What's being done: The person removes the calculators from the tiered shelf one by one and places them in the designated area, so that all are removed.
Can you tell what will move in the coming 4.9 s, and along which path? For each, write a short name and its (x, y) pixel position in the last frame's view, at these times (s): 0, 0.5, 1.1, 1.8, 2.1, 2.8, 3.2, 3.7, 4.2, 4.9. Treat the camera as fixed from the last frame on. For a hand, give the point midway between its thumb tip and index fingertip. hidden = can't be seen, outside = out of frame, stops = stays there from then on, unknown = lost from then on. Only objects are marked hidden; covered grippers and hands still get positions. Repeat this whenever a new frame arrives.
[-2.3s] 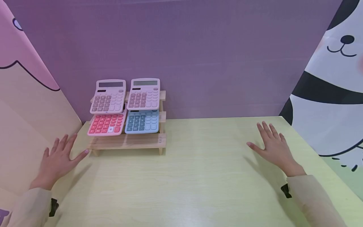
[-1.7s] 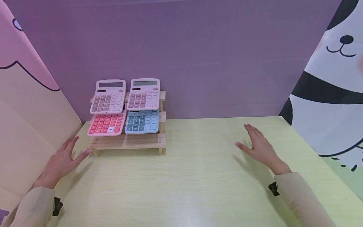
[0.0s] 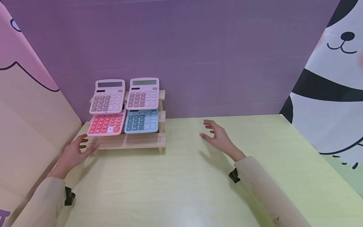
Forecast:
right hand: (208, 127) (197, 122) (185, 122) (175, 119) (173, 118) stops

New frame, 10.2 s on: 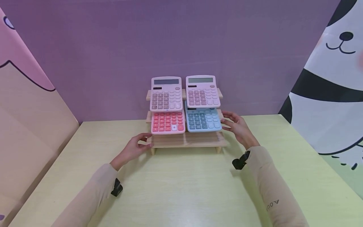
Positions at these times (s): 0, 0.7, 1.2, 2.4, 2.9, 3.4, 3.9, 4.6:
right hand: (227, 116) (227, 116) (230, 114) (226, 102) stops

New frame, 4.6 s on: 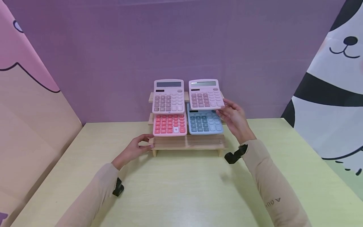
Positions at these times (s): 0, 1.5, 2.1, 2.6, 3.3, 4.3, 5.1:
pale pink calculator: (206, 95) (224, 96) (236, 96) (245, 98) (245, 107) (239, 120) (238, 124)
right hand: (227, 103) (245, 105) (257, 105) (266, 107) (265, 115) (258, 127) (257, 129)

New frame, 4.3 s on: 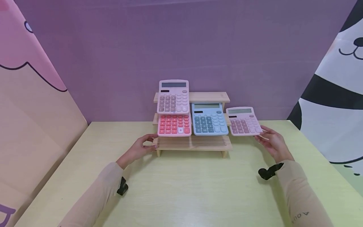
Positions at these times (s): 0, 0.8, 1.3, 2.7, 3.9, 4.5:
right hand: (263, 129) (262, 131) (262, 133) (258, 135) stops

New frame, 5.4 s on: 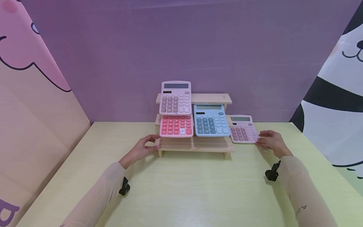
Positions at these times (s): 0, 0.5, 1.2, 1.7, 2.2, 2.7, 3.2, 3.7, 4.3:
right hand: (262, 135) (259, 131) (249, 127) (245, 121) (239, 117) (226, 115) (214, 114) (204, 112) (198, 110)

